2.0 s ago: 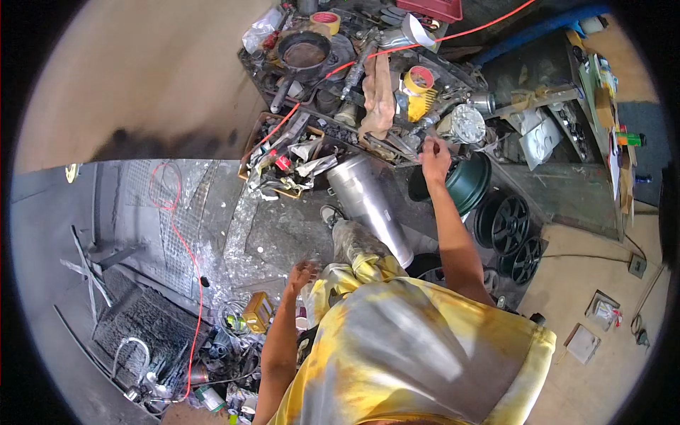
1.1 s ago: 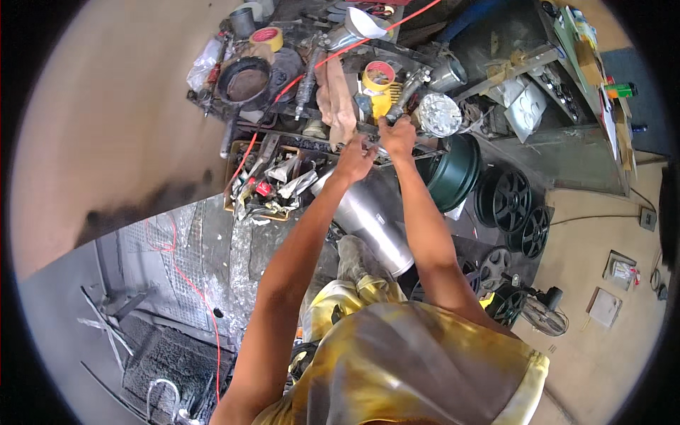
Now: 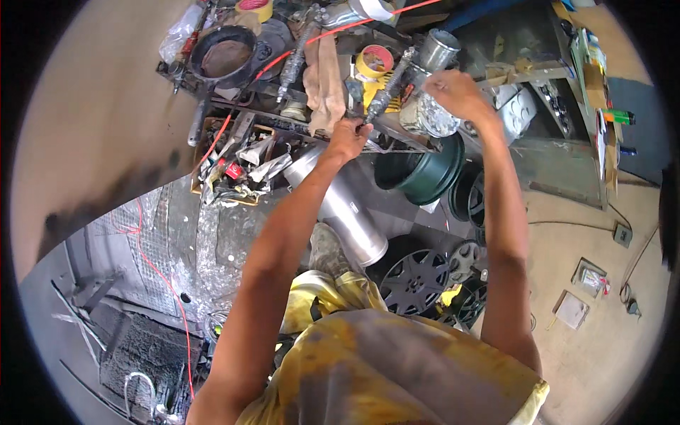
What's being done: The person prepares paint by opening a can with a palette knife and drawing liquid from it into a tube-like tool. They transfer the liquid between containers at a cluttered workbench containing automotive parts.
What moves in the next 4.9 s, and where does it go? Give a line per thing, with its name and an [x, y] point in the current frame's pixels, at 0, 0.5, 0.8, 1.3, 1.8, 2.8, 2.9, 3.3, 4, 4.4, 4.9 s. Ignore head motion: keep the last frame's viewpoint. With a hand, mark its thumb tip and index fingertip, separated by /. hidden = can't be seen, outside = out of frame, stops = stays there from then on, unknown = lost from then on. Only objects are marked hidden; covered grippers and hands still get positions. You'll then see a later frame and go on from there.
tan rag: [324, 83] [324, 83] [324, 83] [324, 83] [324, 83] [318, 74] [321, 75] [340, 104] [350, 42] [330, 68] [330, 68]
cigarette: hidden hidden hidden [408, 86] [439, 80] [343, 190] [337, 200] [338, 209] [338, 219] [331, 220] [312, 234]
left hand: [370, 124]/[364, 131] [368, 128]/[362, 131] [370, 125]/[363, 131] [365, 125]/[357, 127] [366, 125]/[358, 120] [335, 100]/[328, 111] [338, 99]/[328, 110] [355, 65]/[353, 72] outside [335, 108]/[330, 101] [314, 245]/[312, 242]
right hand: [426, 85]/[429, 81] [402, 95]/[410, 88] [400, 88]/[405, 92] [422, 69]/[420, 74] [458, 70]/[450, 74] [353, 188]/[352, 185] [349, 195]/[349, 191] [345, 207]/[348, 200] [337, 219]/[340, 213] [333, 223]/[338, 216] [316, 240]/[316, 235]

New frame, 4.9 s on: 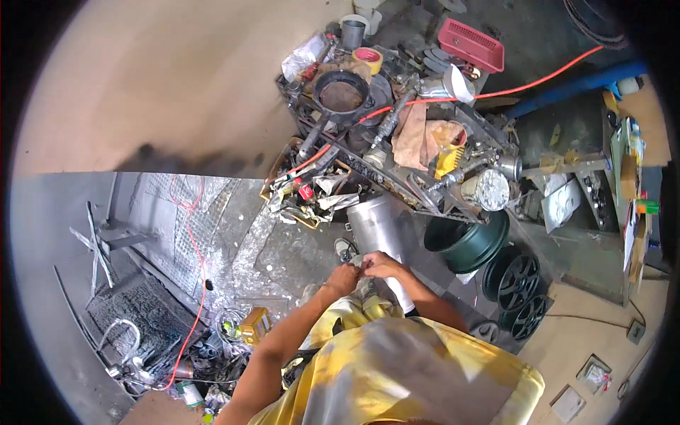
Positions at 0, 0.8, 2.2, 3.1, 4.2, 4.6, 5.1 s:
cigarette: [360, 268] hidden [415, 165] [406, 141] [408, 137] [411, 139] [429, 140]
red-handled scissors: hidden hidden hidden [464, 64] [464, 64] [481, 57] [502, 27]
left hand: [359, 278]/[357, 275] [331, 298]/[335, 297] [350, 234]/[355, 231] [458, 69]/[451, 66] [462, 62]/[467, 68] [480, 51]/[483, 56] [508, 13]/[513, 20]
right hand: [362, 273]/[364, 270] [350, 293]/[344, 289] [412, 174]/[417, 167] [417, 145]/[413, 155] [408, 142]/[412, 148] [410, 141]/[414, 151] [415, 142]/[428, 138]

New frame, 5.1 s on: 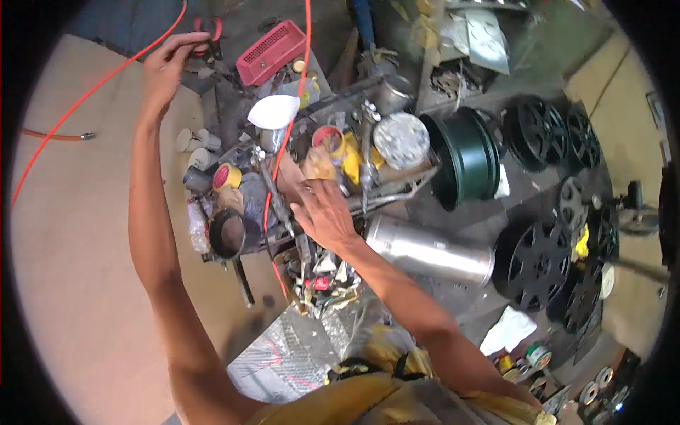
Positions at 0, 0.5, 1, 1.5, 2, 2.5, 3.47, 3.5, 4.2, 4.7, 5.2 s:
red-handled scissors: [210, 51] [488, 355] [495, 420] [472, 413] [427, 385] [426, 377] [421, 369] [421, 368] [425, 370] [425, 369] [429, 373]
left hand: [188, 44]/[202, 36] [485, 369]/[486, 367] outside/[475, 424] [475, 408]/[473, 403] [432, 378]/[436, 371] [436, 364]/[446, 374] stops
right hand: [298, 204]/[302, 186] [478, 361]/[443, 365] [489, 420]/[487, 412] [473, 412]/[472, 406] [431, 381]/[421, 380] [422, 377]/[417, 376] [418, 368]/[414, 366] [418, 367]/[415, 364] [426, 368]/[414, 367] [426, 366]/[415, 366] [428, 370]/[419, 372]

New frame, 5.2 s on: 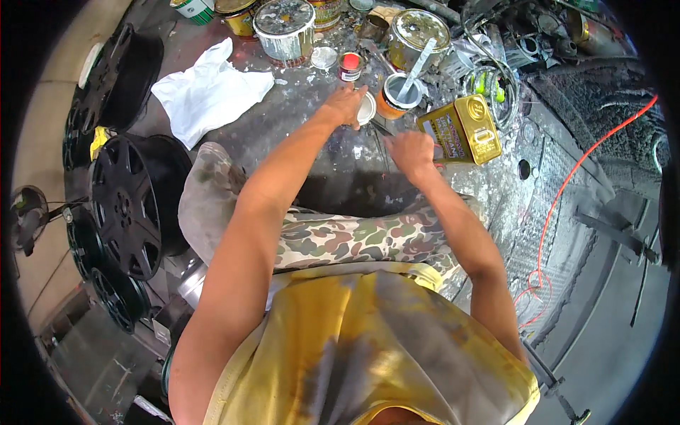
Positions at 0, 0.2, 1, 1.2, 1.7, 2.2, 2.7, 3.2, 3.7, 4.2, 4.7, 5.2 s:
red-handled scissors: [387, 134] [389, 139] [394, 138] [395, 151] [397, 146] [396, 136] [395, 131] [397, 126] [395, 136] [393, 136] [391, 139] [387, 147]
left hand: [354, 128]/[364, 86] [355, 128]/[365, 87] [360, 128]/[363, 88] [359, 125]/[360, 91] [357, 127]/[362, 89] [355, 128]/[358, 91] [353, 115]/[352, 91] [361, 131]/[359, 94] [359, 129]/[362, 95] [357, 128]/[359, 98] [347, 135]/[369, 100] [354, 132]/[359, 97]
right hand: [382, 141]/[402, 146] [383, 143]/[403, 152] [386, 145]/[410, 150] [387, 141]/[397, 161] [390, 134]/[397, 157] [386, 135]/[406, 151] [389, 137]/[411, 146] [394, 132]/[414, 135] [390, 141]/[409, 149] [384, 139]/[408, 151] [382, 147]/[406, 155] [381, 146]/[398, 162]

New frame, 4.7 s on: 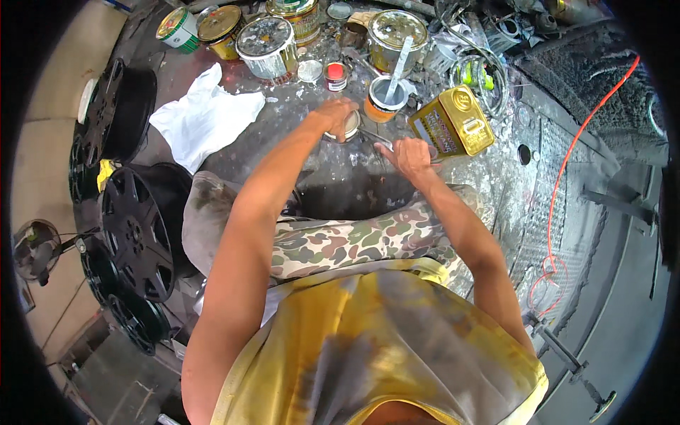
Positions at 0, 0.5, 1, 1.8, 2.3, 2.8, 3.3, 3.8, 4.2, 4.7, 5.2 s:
red-handled scissors: [385, 141] [381, 150] [385, 140] [394, 143] [402, 155] hidden hidden hidden hidden hidden hidden
round white can lid: [345, 122] [348, 121] [345, 124] [310, 108] [297, 110] [279, 131] stops
flat gray stirring stick: [399, 67] [399, 67] [399, 67] [399, 67] [402, 66] [413, 59] [352, 107] [345, 97] [335, 89] [326, 93] [337, 89]
left hand: [340, 143]/[358, 106] [348, 139]/[348, 104] [343, 143]/[349, 110] [332, 105]/[336, 89] [276, 100]/[281, 107] [268, 37]/[267, 37] [252, 115]/[251, 112] [240, 105]/[236, 102] [237, 112]/[230, 109] [238, 114]/[229, 113] [244, 111]/[229, 114]
right hand: [376, 151]/[402, 155] [375, 149]/[394, 163] [376, 143]/[400, 150] [391, 148]/[409, 150] [398, 63]/[410, 67] [421, 50]/[428, 55] [348, 100]/[362, 103] [345, 87]/[355, 91] [336, 61]/[346, 74] [323, 75]/[338, 82] [336, 67]/[350, 73]

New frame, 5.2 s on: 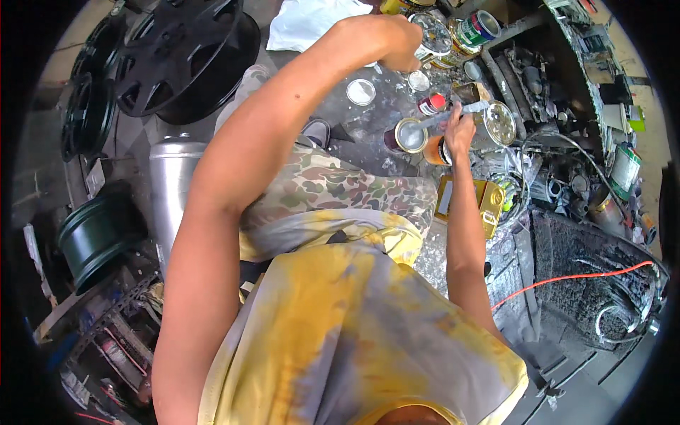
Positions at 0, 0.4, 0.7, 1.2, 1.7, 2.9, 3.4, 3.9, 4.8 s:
small dark red paint can: [407, 136] [407, 136] [407, 136] [407, 136] [407, 136] [404, 137] [406, 139] [405, 126] [402, 112]
flat gray stirring stick: [446, 116] [446, 110] [436, 121] [438, 117] [447, 121] [439, 136] [453, 141] [458, 120] [461, 108]
left hand: [414, 64]/[395, 51] [411, 67]/[394, 56] [417, 65]/[403, 55] [411, 68]/[395, 55] [411, 69]/[396, 58] [390, 158]/[404, 110] [400, 159]/[417, 113] [401, 139]/[423, 100] [406, 118]/[431, 86]
right hand: [455, 103]/[454, 115] [443, 100]/[443, 116] [429, 117]/[435, 129] [435, 108]/[435, 124] [445, 112]/[443, 126] [429, 129]/[428, 143] [445, 135]/[436, 143] [443, 112]/[443, 125] [445, 102]/[442, 110]

